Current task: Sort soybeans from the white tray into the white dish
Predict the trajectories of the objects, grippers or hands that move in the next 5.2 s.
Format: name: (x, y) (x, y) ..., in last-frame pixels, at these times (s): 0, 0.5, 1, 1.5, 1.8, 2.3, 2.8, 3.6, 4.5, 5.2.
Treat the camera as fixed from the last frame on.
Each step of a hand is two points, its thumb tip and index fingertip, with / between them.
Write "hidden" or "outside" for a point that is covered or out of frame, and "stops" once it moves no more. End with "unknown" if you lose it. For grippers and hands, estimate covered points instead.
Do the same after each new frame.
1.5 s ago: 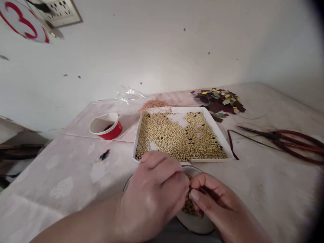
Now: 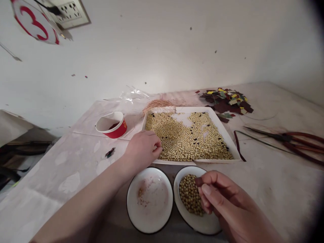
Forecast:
small dark reddish-brown scrap: (199, 182) (197, 185) (202, 180) (207, 176) (204, 176) (201, 179) (204, 178) (208, 177) (201, 179) (197, 183)
left hand: (159, 148)/(159, 151) (195, 185)/(190, 190) (195, 184)/(192, 189) (169, 151)/(169, 151) (160, 151)/(159, 152) (177, 162)/(177, 165) (192, 185)/(192, 192) (179, 160)/(180, 159) (158, 150)/(159, 152) (194, 184)/(194, 189)
right hand: (199, 182)/(202, 194) (196, 188)/(205, 204) (197, 187)/(205, 203) (210, 179)/(209, 188) (206, 180)/(207, 191) (202, 181)/(204, 192) (196, 186)/(203, 200) (211, 180)/(210, 191) (204, 181)/(204, 193) (197, 186)/(203, 202)

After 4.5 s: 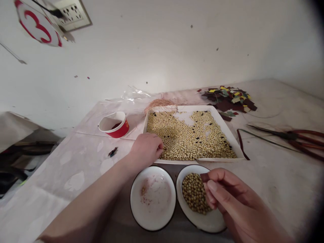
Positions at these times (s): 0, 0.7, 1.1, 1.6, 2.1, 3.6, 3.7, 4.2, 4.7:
small dark reddish-brown scrap: (205, 178) (201, 181) (198, 184) (207, 176) (204, 178) (208, 176) (207, 177) (204, 178) (203, 180)
left hand: (161, 149)/(161, 151) (197, 182)/(197, 187) (192, 174)/(193, 178) (164, 143)/(165, 143) (161, 148)/(161, 150) (167, 145)/(168, 145) (162, 145)/(162, 146) (162, 152)/(161, 154) (183, 166)/(185, 170)
right hand: (207, 180)/(207, 191) (200, 184)/(206, 200) (202, 184)/(206, 200) (209, 179)/(207, 187) (207, 181)/(204, 188) (213, 177)/(209, 188) (211, 178)/(207, 187) (208, 181)/(207, 193) (205, 181)/(207, 194)

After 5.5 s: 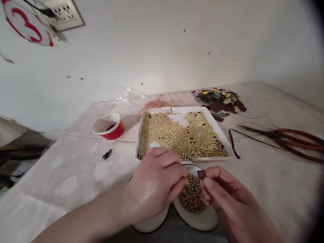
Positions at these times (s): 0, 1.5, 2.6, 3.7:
small dark reddish-brown scrap: (201, 174) hidden (198, 177) (193, 181)
left hand: (185, 174)/(185, 176) (190, 186)/(189, 189) (156, 150)/(156, 153) (183, 176)/(185, 182)
right hand: (204, 176)/(204, 188) (194, 186)/(199, 201) (200, 179)/(198, 188) (195, 183)/(198, 196)

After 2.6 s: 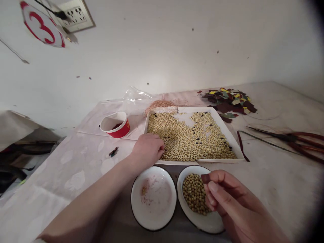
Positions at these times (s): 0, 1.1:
left hand: (162, 150)/(162, 152) (191, 175)/(194, 181)
right hand: (208, 180)/(205, 189) (203, 183)/(206, 197)

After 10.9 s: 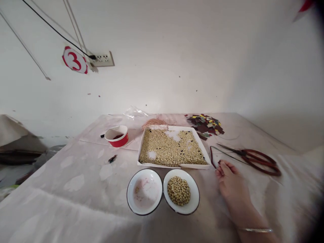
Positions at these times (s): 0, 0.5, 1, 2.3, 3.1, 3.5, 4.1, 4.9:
small dark reddish-brown scrap: (220, 162) (218, 162) (192, 159) hidden (169, 152) (166, 148) stops
right hand: (220, 162)/(221, 162) (219, 163)/(222, 164) (195, 159)/(194, 156) (178, 158)/(177, 159) (174, 152)/(173, 155) (170, 149)/(170, 153) (173, 147)/(173, 151) (172, 157)/(170, 159)

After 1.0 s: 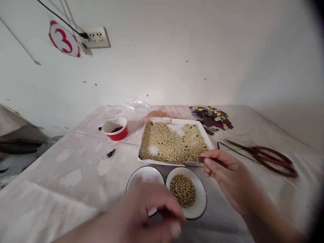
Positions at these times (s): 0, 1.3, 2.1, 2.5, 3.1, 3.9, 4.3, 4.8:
small dark reddish-brown scrap: (201, 159) hidden (172, 148) (170, 144) stops
left hand: (175, 199)/(178, 200) (172, 146)/(170, 149) (171, 146)/(171, 149) (173, 142)/(170, 147) stops
right hand: (204, 160)/(203, 155) (182, 154)/(181, 156) (178, 148)/(177, 151) (174, 145)/(175, 149) (178, 143)/(178, 147) (176, 153)/(173, 155) (177, 153)/(176, 154) (180, 150)/(179, 152)

